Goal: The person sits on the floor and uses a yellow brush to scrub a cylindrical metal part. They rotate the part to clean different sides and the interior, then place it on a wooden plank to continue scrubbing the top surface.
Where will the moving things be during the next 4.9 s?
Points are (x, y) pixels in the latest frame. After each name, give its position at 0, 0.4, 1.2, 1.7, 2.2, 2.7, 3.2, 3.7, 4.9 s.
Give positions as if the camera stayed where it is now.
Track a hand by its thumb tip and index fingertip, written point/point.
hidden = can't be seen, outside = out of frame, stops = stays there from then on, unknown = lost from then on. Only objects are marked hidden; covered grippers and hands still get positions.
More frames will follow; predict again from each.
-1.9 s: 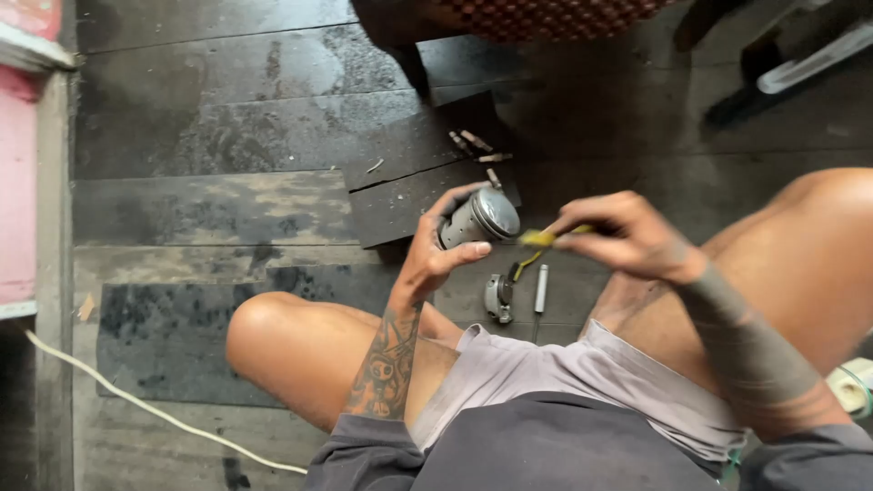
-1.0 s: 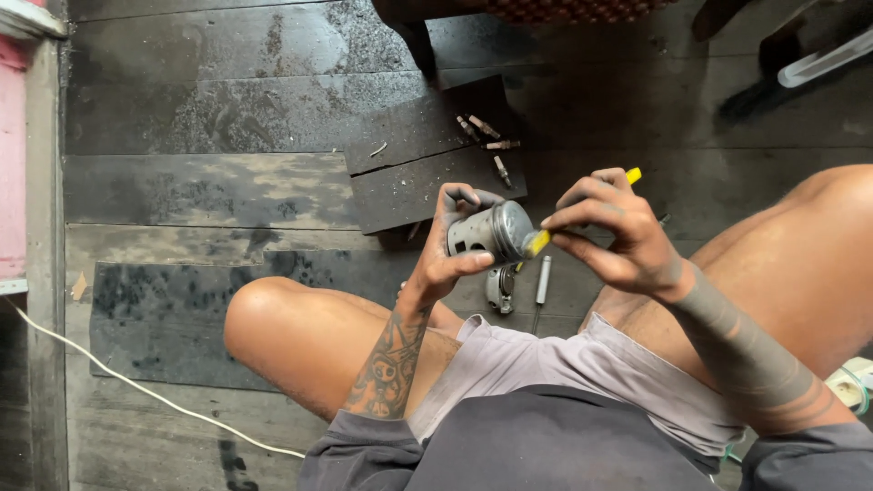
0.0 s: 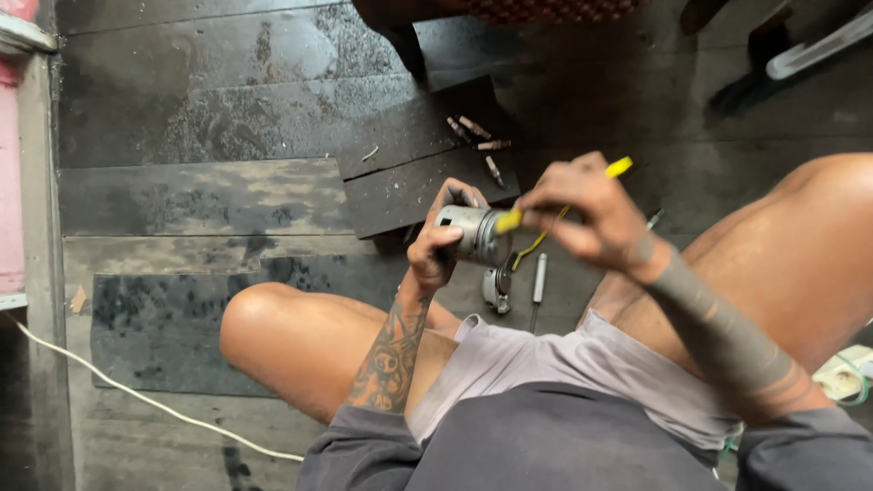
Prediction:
cylindrical metal piston: (472, 233) (471, 236) (471, 230) (470, 233) (475, 271) (526, 302) (537, 201) (505, 107) (521, 121)
yellow-handled wire brush: (561, 195) (552, 208) (558, 191) (558, 223) (729, 109) (635, 194) (652, 20) outside outside
left hand: (457, 232)/(474, 204) (457, 231)/(475, 205) (454, 222)/(472, 201) (449, 230)/(471, 201) (458, 307)/(479, 225) (531, 369)/(552, 249) (540, 284)/(555, 125) (496, 171)/(523, 65) (513, 172)/(535, 79)
right hand: (524, 220)/(520, 214) (513, 236)/(515, 230) (517, 204)/(519, 202) (547, 230)/(542, 228) (746, 91)/(751, 79) (613, 206)/(614, 192) (658, 14)/(607, 17) outside outside/(618, 28)

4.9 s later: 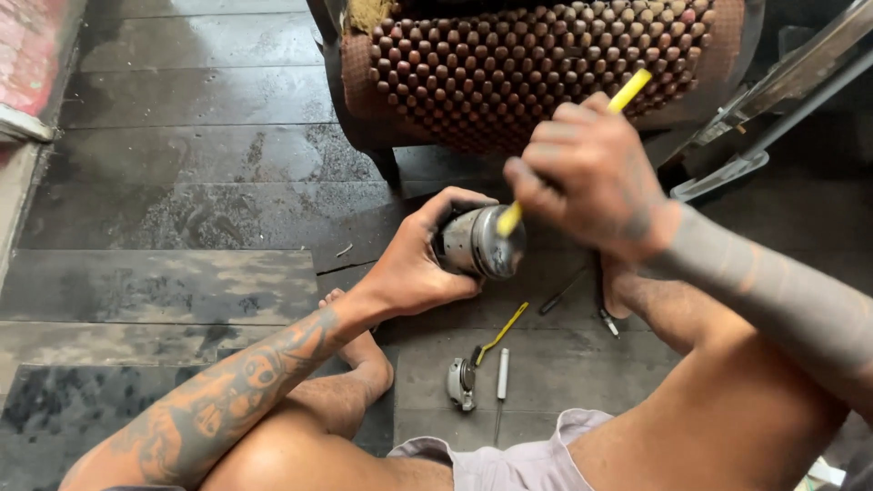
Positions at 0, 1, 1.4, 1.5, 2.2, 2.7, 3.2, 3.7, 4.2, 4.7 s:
cylindrical metal piston: (482, 243) (471, 241) (473, 246) (472, 248) (471, 251) (469, 249) (468, 248) (471, 254) (471, 244) (453, 227)
yellow-handled wire brush: (573, 153) (566, 141) (549, 154) (558, 147) (561, 139) (561, 147) (552, 148) (557, 146) (573, 127) (515, 172)
left hand: (476, 283)/(492, 212) (470, 280)/(480, 212) (469, 285)/(482, 219) (470, 287)/(481, 216) (470, 288)/(481, 221) (472, 288)/(479, 219) (469, 286)/(478, 219) (460, 289)/(478, 221) (465, 285)/(482, 213) (459, 270)/(462, 198)
right hand: (504, 161)/(551, 184) (492, 153)/(538, 176) (479, 170)/(520, 191) (485, 157)/(526, 182) (484, 157)/(532, 176) (487, 163)/(532, 181) (481, 167)/(524, 186) (477, 169)/(525, 187) (503, 130)/(555, 160) (499, 163)/(535, 185)

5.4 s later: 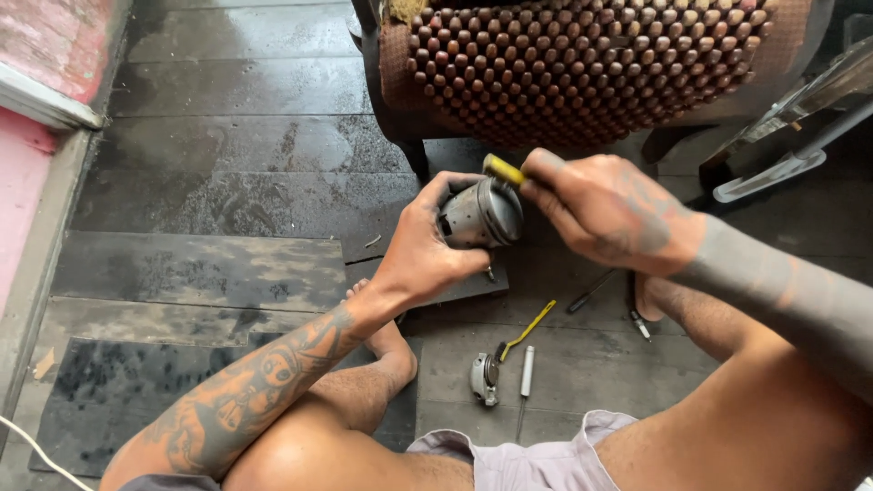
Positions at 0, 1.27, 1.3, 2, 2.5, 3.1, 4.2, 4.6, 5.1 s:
cylindrical metal piston: (483, 215) (477, 230) (477, 232) (482, 243) (484, 248) (474, 234) (469, 238) stops
yellow-handled wire brush: (539, 185) (529, 208) (524, 217) (521, 230) (530, 222) (532, 210) (527, 209) (524, 224) (525, 214)
left hand: (484, 253)/(487, 190) (483, 265)/(483, 204) (481, 264)/(482, 205) (485, 276)/(488, 216) (485, 283)/(488, 216) (475, 270)/(478, 210) (466, 274)/(471, 211) (470, 281)/(479, 222) (468, 280)/(479, 216)
right hand: (526, 196)/(541, 190) (510, 217)/(533, 217) (506, 226)/(531, 226) (504, 238)/(533, 238) (518, 232)/(538, 230) (518, 218)/(539, 215) (512, 219)/(538, 216) (513, 234)/(533, 230) (519, 225)/(537, 218)

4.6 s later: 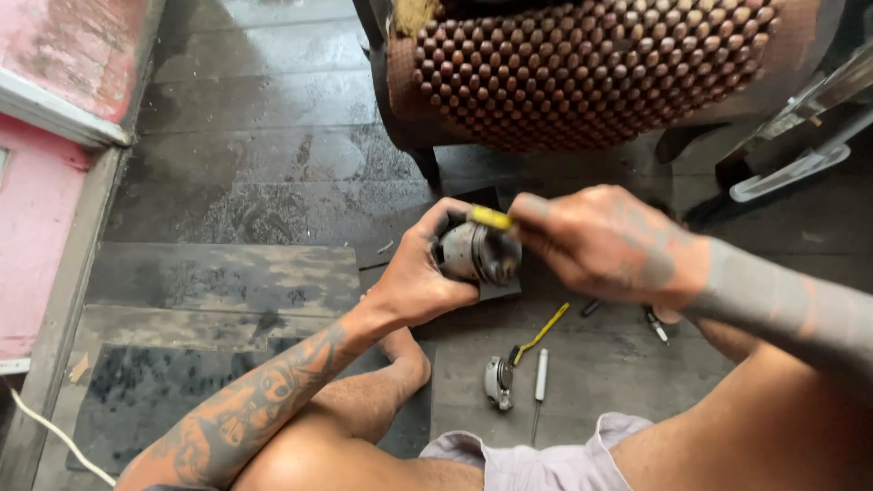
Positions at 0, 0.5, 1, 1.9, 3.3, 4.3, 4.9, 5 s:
yellow-handled wire brush: (528, 228) (529, 218) (532, 215) (533, 217) (582, 154) (601, 161) (575, 201) (584, 185)
right hand: (517, 238)/(537, 234) (523, 229)/(541, 222) (523, 223)/(547, 218) (526, 225)/(549, 222) (573, 151)/(562, 152) (547, 209)/(541, 198) (525, 246)/(526, 236) (530, 229)/(531, 217)

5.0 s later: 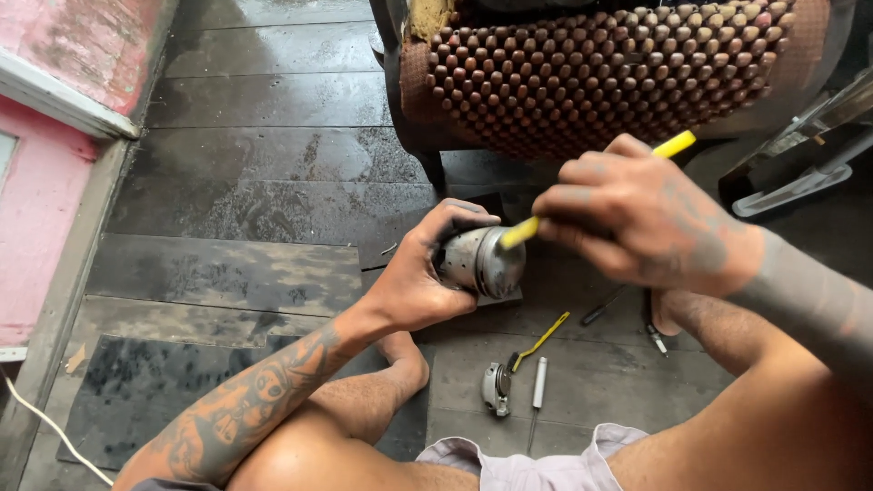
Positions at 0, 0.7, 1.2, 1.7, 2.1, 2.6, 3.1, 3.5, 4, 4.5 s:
yellow-handled wire brush: (595, 191) (584, 205) (589, 207) (597, 203) (578, 234) (578, 233) (578, 226) (582, 219) (577, 225) (573, 223)
right hand: (540, 232)/(540, 220) (531, 250)/(529, 239) (534, 247)/(537, 239) (538, 239)/(544, 230) (527, 272)/(528, 263) (528, 270)/(529, 259) (524, 258)/(523, 247) (525, 246)/(531, 241) (524, 254)/(523, 244) (521, 260)/(522, 247)

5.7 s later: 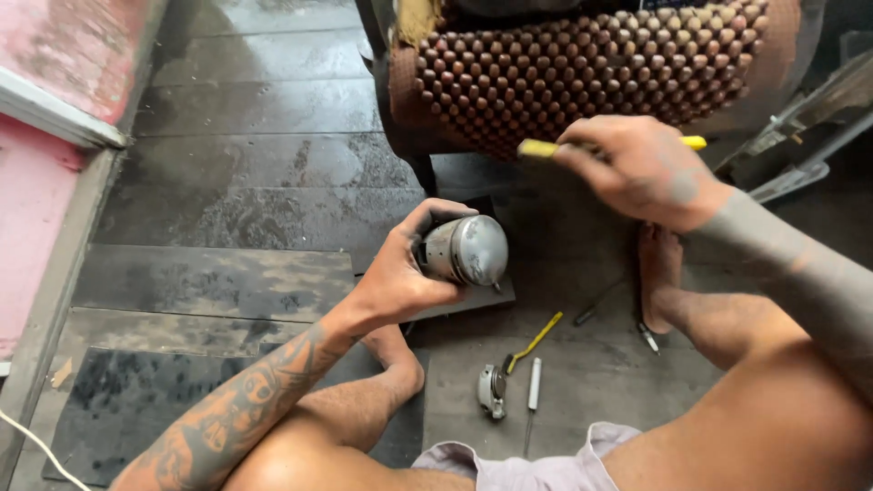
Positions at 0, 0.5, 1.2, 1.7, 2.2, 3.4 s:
cylindrical metal piston: (467, 251) (417, 238) (439, 283) stops
yellow-handled wire brush: (607, 147) (608, 178) (486, 294) (473, 312) (457, 280) (459, 297)
left hand: (467, 287)/(475, 220) (424, 276)/(420, 221) (446, 302)/(431, 266) (444, 304)/(430, 264) (437, 307)/(429, 269) (439, 306)/(427, 273)
right hand: (557, 154)/(561, 153) (598, 184)/(591, 171) (482, 301)/(477, 281) (473, 326)/(475, 303) (462, 291)/(450, 276) (467, 314)/(455, 297)

